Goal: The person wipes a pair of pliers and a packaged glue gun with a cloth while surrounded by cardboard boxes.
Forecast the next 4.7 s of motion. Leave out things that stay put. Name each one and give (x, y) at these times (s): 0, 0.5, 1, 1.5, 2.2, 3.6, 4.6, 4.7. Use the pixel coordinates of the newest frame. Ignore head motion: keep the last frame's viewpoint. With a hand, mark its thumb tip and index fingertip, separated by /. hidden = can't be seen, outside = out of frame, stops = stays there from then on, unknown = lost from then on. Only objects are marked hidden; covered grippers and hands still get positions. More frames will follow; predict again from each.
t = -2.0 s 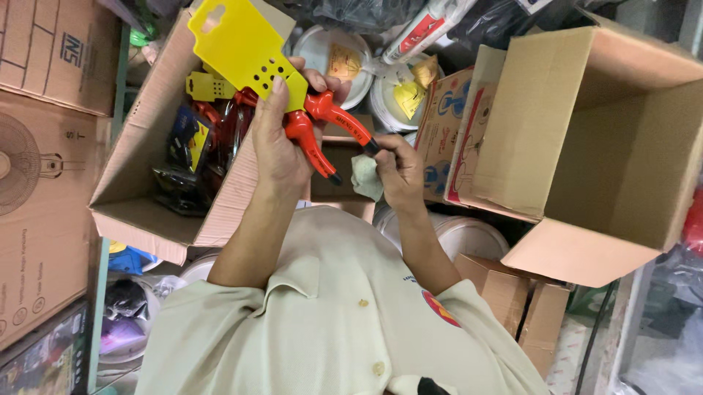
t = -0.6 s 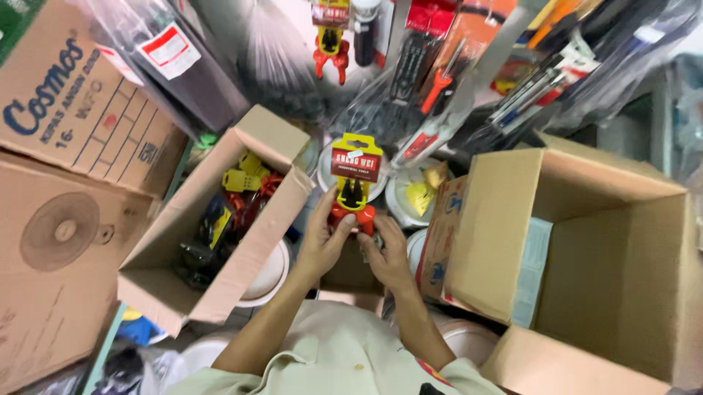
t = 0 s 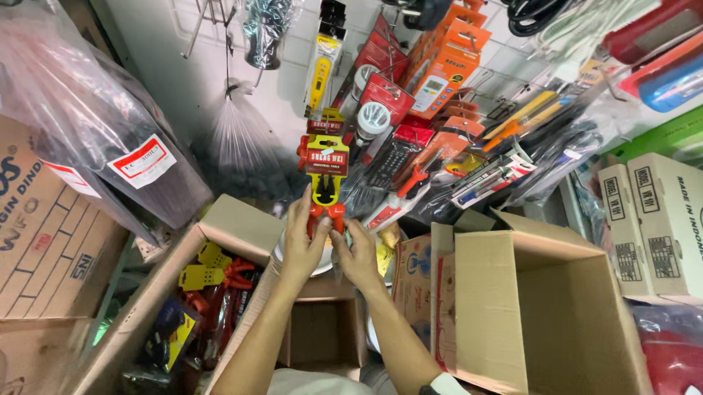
red-handled pliers on yellow card: (325, 187) (330, 156) (337, 138) (318, 157) (318, 157) (318, 157) hidden hidden
red-handled pliers on yellow card: (214, 276) (214, 276) (214, 276) (214, 276) (214, 276) (216, 283) (186, 320) (204, 340)
pale green cloth: (343, 247) (340, 217) (344, 185) (344, 196) (335, 329) (231, 356) (275, 388) (280, 390)
left hand: (327, 217)/(308, 185) (330, 193)/(312, 158) (343, 175)/(318, 139) (334, 186)/(305, 154) (316, 332)/(322, 302) (198, 300)/(178, 294) (141, 384)/(147, 372) outside
right hand: (333, 232)/(338, 220) (334, 203)/(336, 193) (340, 177)/(341, 164) (340, 187)/(349, 170) (335, 352)/(336, 318) (229, 357)/(225, 342) (271, 359)/(270, 364) (269, 379)/(265, 361)

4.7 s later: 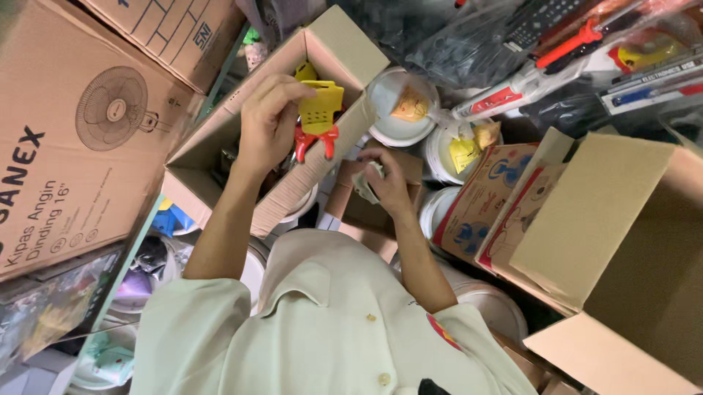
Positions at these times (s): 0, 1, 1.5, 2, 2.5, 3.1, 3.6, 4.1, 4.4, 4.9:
red-handled pliers on yellow card: (317, 115) (385, 162) (387, 175) (387, 166) (410, 170) (434, 183) (434, 189) (407, 161) (410, 172) (404, 193)
pale green cloth: (368, 182) (493, 219) (516, 180) (540, 175) (448, 212) (463, 215) (464, 214) (548, 187) (456, 186) (448, 177)
left hand: (294, 101)/(308, 95) (414, 169)/(429, 163) (414, 191)/(426, 183) (408, 157)/(432, 166) (429, 156)/(448, 164) (466, 211)/(477, 180) (468, 213)/(476, 179) (431, 174)/(446, 163) (425, 178)/(439, 175) (429, 202)/(435, 180)
right hand: (365, 167)/(362, 156) (498, 198)/(495, 195) (495, 159)/(505, 157) (537, 158)/(547, 150) (434, 202)/(432, 194) (468, 203)/(455, 185) (474, 206)/(459, 190) (548, 197)/(560, 177) (445, 189)/(455, 172) (453, 177)/(460, 163)

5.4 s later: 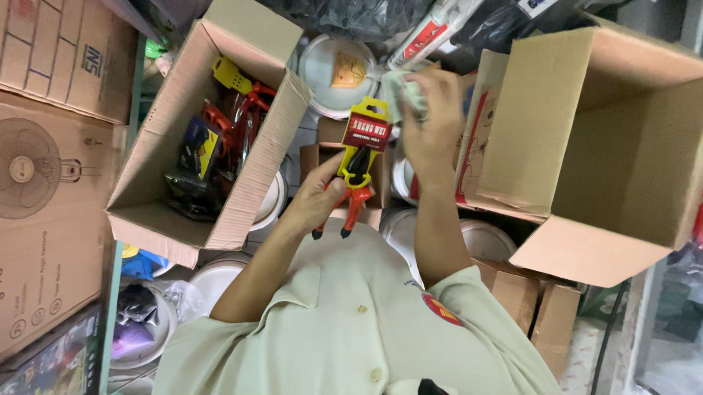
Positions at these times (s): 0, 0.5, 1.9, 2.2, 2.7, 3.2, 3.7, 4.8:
red-handled pliers on yellow card: (358, 162) (322, 134) (325, 122) (342, 123) (338, 126) (286, 102) (245, 82) (393, 131)
pale green cloth: (403, 94) (401, 158) (378, 157) (364, 165) (377, 158) (369, 168) (379, 161) (406, 178)
left hand: (343, 184)/(363, 161) (308, 144)/(328, 130) (314, 124)/(325, 99) (327, 127)/(326, 98) (347, 138)/(359, 122) (298, 111)/(311, 97) (257, 90)/(261, 69) (376, 156)/(380, 130)
right hand: (403, 104)/(410, 86) (381, 152)/(386, 138) (354, 161)/(360, 141) (353, 171)/(357, 146) (367, 163)/(366, 148) (360, 156)/(356, 131) (357, 164)/(374, 133) (423, 164)/(406, 153)

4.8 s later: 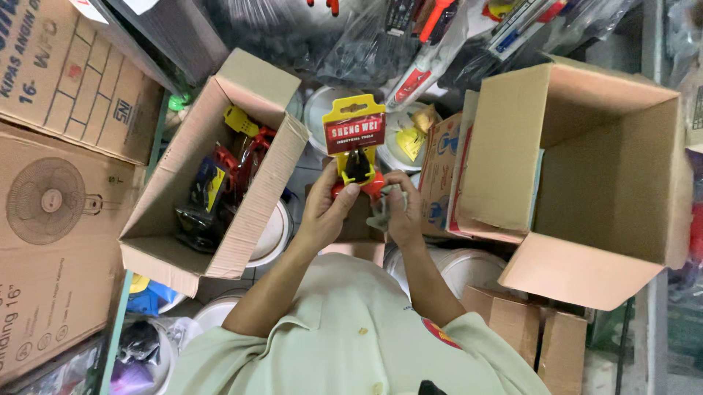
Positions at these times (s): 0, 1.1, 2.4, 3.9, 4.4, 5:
red-handled pliers on yellow card: (356, 159) (303, 7) outside outside hidden hidden
pale green cloth: (386, 206) (344, 99) (337, 1) (318, 189) (248, 227) (198, 217)
left hand: (355, 186)/(359, 164) (326, 103)/(301, 58) (321, 4)/outside (313, 193)/(299, 163) (243, 234)/(231, 214) (190, 224)/(183, 203)
right hand: (399, 192)/(386, 184) (329, 89)/(340, 64) outside (321, 196)/(317, 164) (244, 234)/(236, 220) (195, 219)/(191, 206)

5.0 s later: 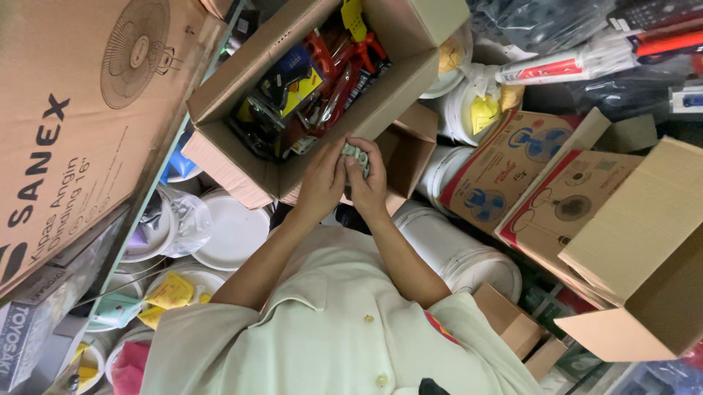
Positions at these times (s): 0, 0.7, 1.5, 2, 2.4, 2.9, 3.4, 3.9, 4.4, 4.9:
red-handled pliers on yellow card: (357, 29) (357, 29) (361, 32) (385, 69) (438, 119) (422, 126) (430, 172) (437, 173) (437, 176) (427, 187)
pale green cloth: (355, 158) (383, 139) (402, 149) (428, 151) (450, 209) (551, 232) (573, 225) (526, 202) (525, 203) (508, 194)
left hand: (343, 162)/(344, 136) (357, 56)/(353, 40) (370, 40)/(364, 25) (406, 97)/(417, 76) (482, 173)/(504, 146) (466, 177)/(478, 150) (475, 214)/(488, 210) (478, 197)/(482, 185) (474, 182)/(478, 181) (476, 196)/(477, 194)
right hand: (350, 159)/(350, 143) (381, 135)/(385, 120) (403, 148)/(407, 130) (420, 149)/(442, 116) (438, 197)/(441, 174) (543, 216)/(556, 193) (578, 207)/(579, 199) (517, 190)/(524, 194) (514, 194)/(521, 195) (509, 196)/(514, 184)

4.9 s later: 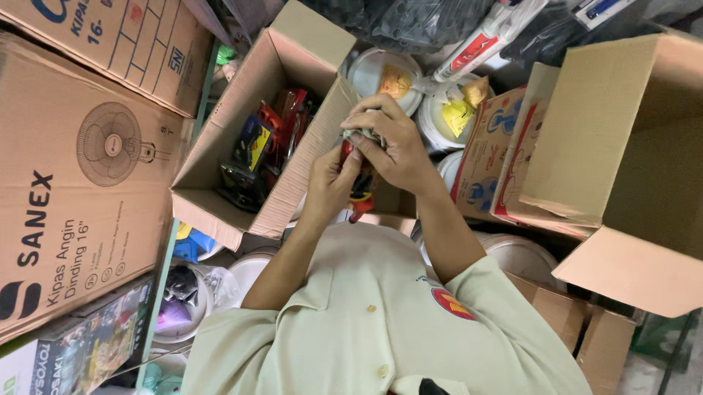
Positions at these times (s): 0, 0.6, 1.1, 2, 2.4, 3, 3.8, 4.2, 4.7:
red-handled pliers on yellow card: (361, 176) (350, 160) (344, 149) (328, 141) (335, 139) (324, 138) (323, 140) (322, 141) (329, 129)
pale green cloth: (362, 135) (377, 137) (370, 144) (353, 152) (367, 147) (377, 151) (369, 146) (365, 158) (354, 168)
left hand: (359, 153)/(369, 155) (339, 137)/(354, 130) (326, 127)/(343, 119) (305, 124)/(320, 114) (313, 125)/(330, 111) (303, 124)/(318, 107) (323, 122)/(317, 93) (316, 120)/(328, 101) (338, 128)/(324, 105)
right hand: (365, 136)/(360, 124) (370, 136)/(377, 128) (367, 138)/(372, 123) (347, 157)/(349, 136) (357, 148)/(368, 133) (360, 154)/(366, 140) (360, 145)/(364, 135) (347, 178)/(352, 145) (346, 178)/(346, 156)

